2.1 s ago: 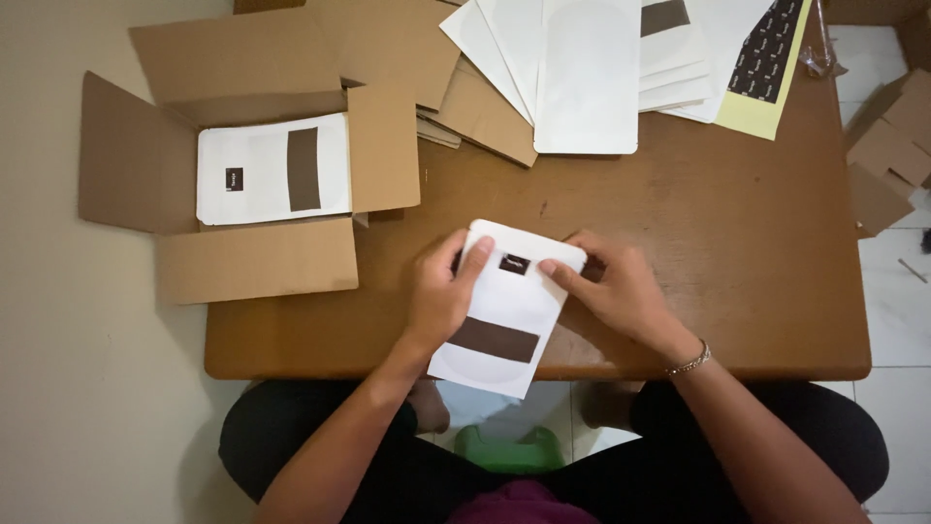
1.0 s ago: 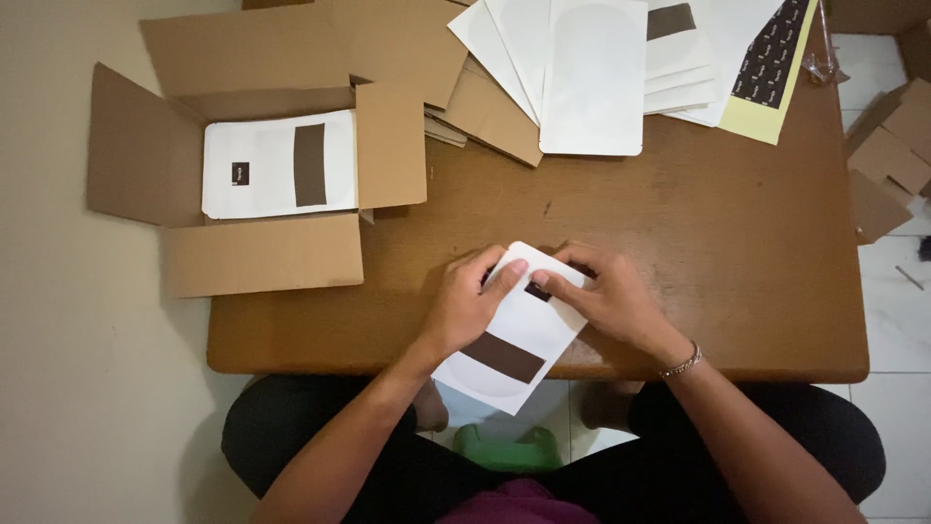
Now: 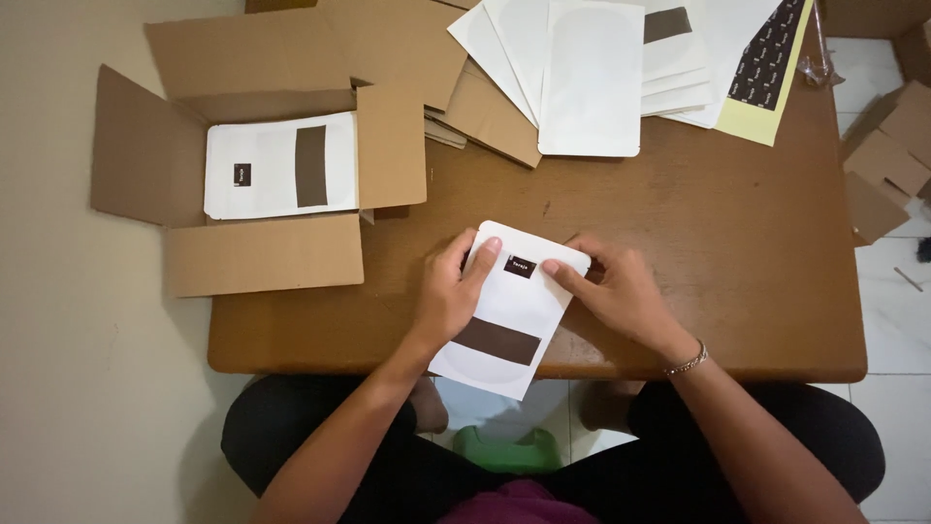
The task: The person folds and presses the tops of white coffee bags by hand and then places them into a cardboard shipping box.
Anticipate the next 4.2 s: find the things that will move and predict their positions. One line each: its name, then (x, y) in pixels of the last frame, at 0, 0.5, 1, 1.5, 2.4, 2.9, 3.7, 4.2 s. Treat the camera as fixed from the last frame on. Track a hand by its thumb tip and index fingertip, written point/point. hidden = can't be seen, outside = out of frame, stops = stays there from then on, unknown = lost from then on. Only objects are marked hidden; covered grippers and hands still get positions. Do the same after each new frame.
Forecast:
left hand: (492, 239)/(490, 265) (500, 243)/(494, 266) (514, 255)/(503, 274) (519, 259)/(508, 277) (485, 234)/(485, 260) (509, 250)/(501, 274) (507, 248)/(499, 269) (498, 243)/(492, 263)
right hand: (548, 268)/(553, 265) (546, 273)/(550, 270) (541, 280)/(544, 277) (541, 285)/(543, 278) (555, 267)/(559, 263) (547, 279)/(548, 271) stops

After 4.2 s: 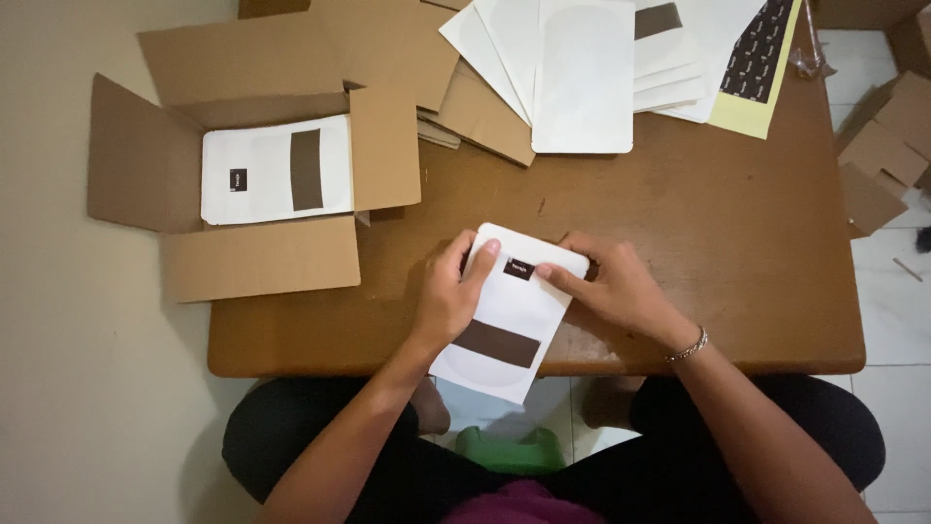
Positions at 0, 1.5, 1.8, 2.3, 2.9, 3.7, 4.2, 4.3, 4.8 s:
white coffee bag with label and window: (505, 313) (507, 320) (509, 320) (508, 314) (509, 310) (512, 318) (514, 326) (510, 315) (515, 333)
left hand: (493, 242)/(487, 262) (502, 250)/(495, 271) (503, 252)/(498, 269) (495, 247)/(492, 265) (489, 244)/(492, 268) (501, 249)/(498, 268) (515, 260)/(509, 273) (501, 248)/(498, 266) (522, 261)/(511, 274)
right hand: (543, 271)/(550, 266) (539, 275)/(542, 270) (542, 274)/(545, 266) (543, 270)/(550, 264) (545, 264)/(556, 263) (540, 272)/(541, 243) (538, 282)/(539, 272) (543, 275)/(547, 269) (536, 276)/(537, 264)

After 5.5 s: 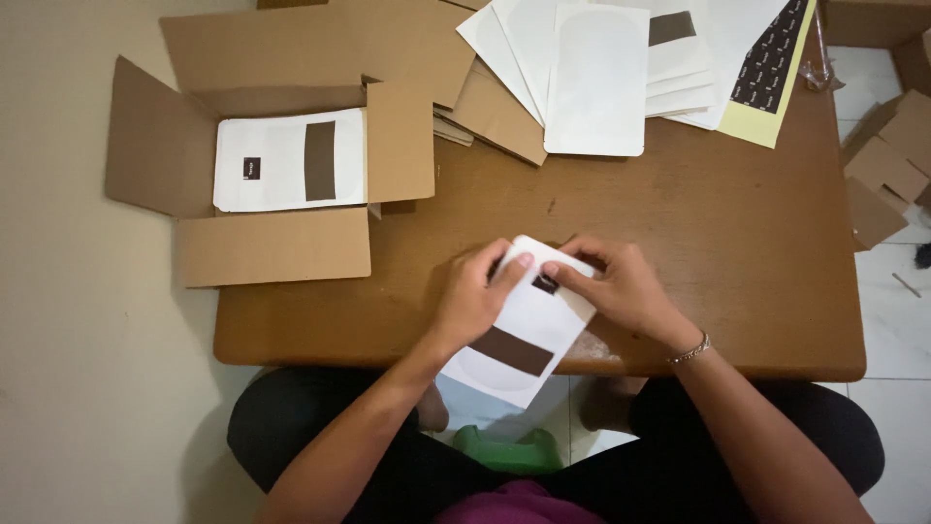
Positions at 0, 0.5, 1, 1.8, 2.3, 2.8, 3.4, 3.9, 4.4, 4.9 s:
white coffee bag with label and window: (522, 322) (525, 328) (517, 307) (522, 325) (518, 318) (510, 300) (516, 305) (508, 298) (507, 298) (516, 316)
left hand: (526, 257)/(515, 271) (537, 261)/(523, 272) (509, 241)/(505, 258) (531, 261)/(520, 270) (525, 258)/(517, 272) (499, 238)/(495, 258) (505, 243)/(498, 261) (491, 231)/(489, 256) (497, 234)/(494, 257) (519, 252)/(509, 268)

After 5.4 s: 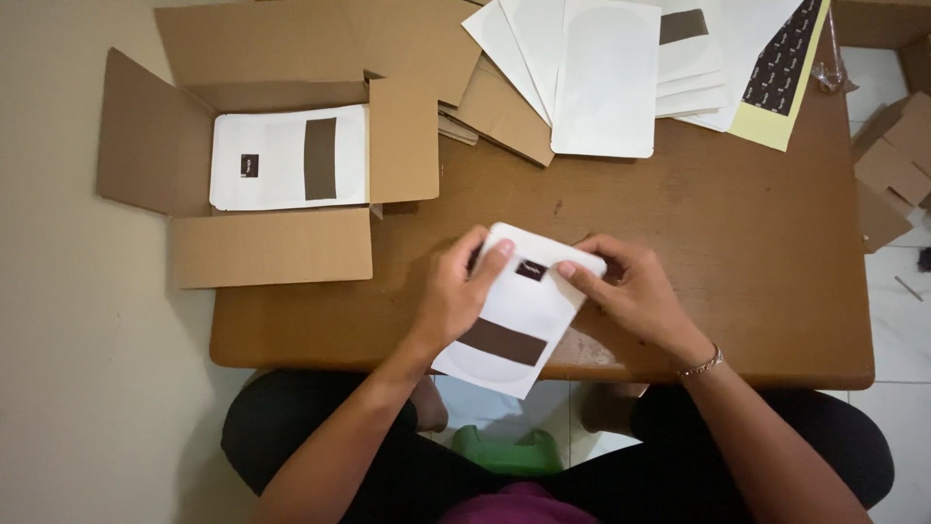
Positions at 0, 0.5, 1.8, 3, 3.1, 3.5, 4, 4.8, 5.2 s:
white coffee bag with label and window: (514, 310) (510, 297) (526, 307) (561, 312) (572, 301) (565, 327) (566, 295) (577, 188) (556, 226)
left hand: (510, 243)/(500, 267) (491, 229)/(488, 255) (515, 247)/(499, 260) (532, 275)/(527, 277) (531, 268)/(521, 273) (541, 288)/(534, 282) (517, 258)/(508, 260) (354, 181)/(340, 141) (364, 212)/(338, 123)
right hand: (559, 269)/(564, 266) (572, 262)/(578, 267) (567, 267)/(577, 269) (580, 254)/(588, 262) (597, 239)/(602, 248) (568, 268)/(574, 273) (602, 238)/(598, 236) (679, 193)/(661, 186) (661, 203)/(632, 218)

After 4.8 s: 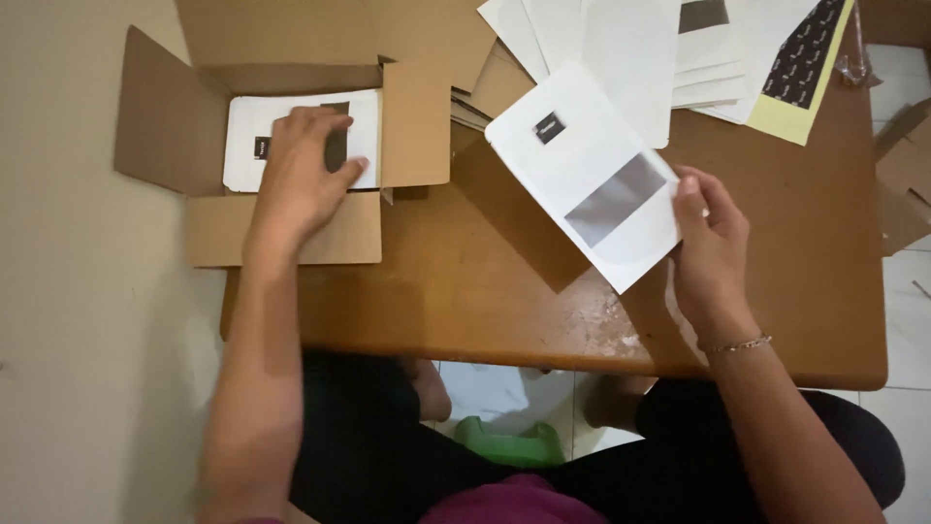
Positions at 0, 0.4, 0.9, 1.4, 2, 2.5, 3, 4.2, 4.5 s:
white coffee bag with label and window: (585, 178) (563, 217) (558, 142) (318, 157) (288, 118) stops
bunch of labeled white coffee bags: (301, 143) (296, 142) (277, 137) (142, 51) (472, 136) (446, 56) (504, 24) stops
white coffee bag with label and window: (703, 10) (703, 10) (703, 10) (703, 10) (703, 10) (703, 10) (703, 10) (696, 21) (688, 30)
left hand: (361, 165)/(348, 125) (370, 197)/(346, 108) (318, 145)/(321, 102) (111, 71)/(109, 42) (464, 193)/(483, 124) (448, 72)/(483, 54) (636, 118)/(621, 48) (697, 116)/(727, 88) (683, 124)/(703, 101)
right hand: (688, 183)/(671, 176) (670, 192)/(639, 207) (643, 176)/(636, 148) (420, 119)/(445, 56) (562, 217)/(561, 195) (640, 188)/(629, 173) (677, 190)/(676, 180) (741, 163)/(726, 154) (749, 162)/(741, 154)

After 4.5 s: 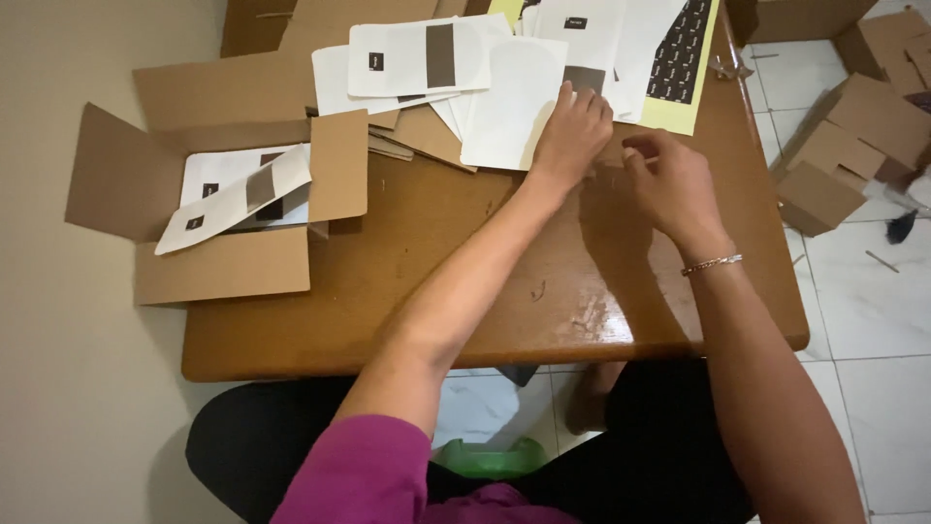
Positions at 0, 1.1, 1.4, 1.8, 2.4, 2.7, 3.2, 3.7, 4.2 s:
white coffee bag with label and window: (576, 52) (469, 252) (466, 284) (478, 218) (489, 236) (467, 237) (456, 259) (460, 283) (461, 301)
left hand: (589, 131)/(600, 109) (428, 226)/(429, 223) (425, 257)/(422, 248) (390, 253)/(379, 220) (390, 251)/(383, 215) (405, 262)/(392, 215) (416, 248)/(409, 244) (432, 262)/(430, 247) (440, 264)/(438, 277)
right hand: (630, 153)/(627, 149) (491, 234)/(490, 227) (518, 254)/(532, 249) (519, 226)/(511, 219) (523, 237)/(511, 229) (505, 241)/(492, 231) (492, 259)/(491, 246) (497, 268)/(508, 206) (488, 272)/(491, 237)

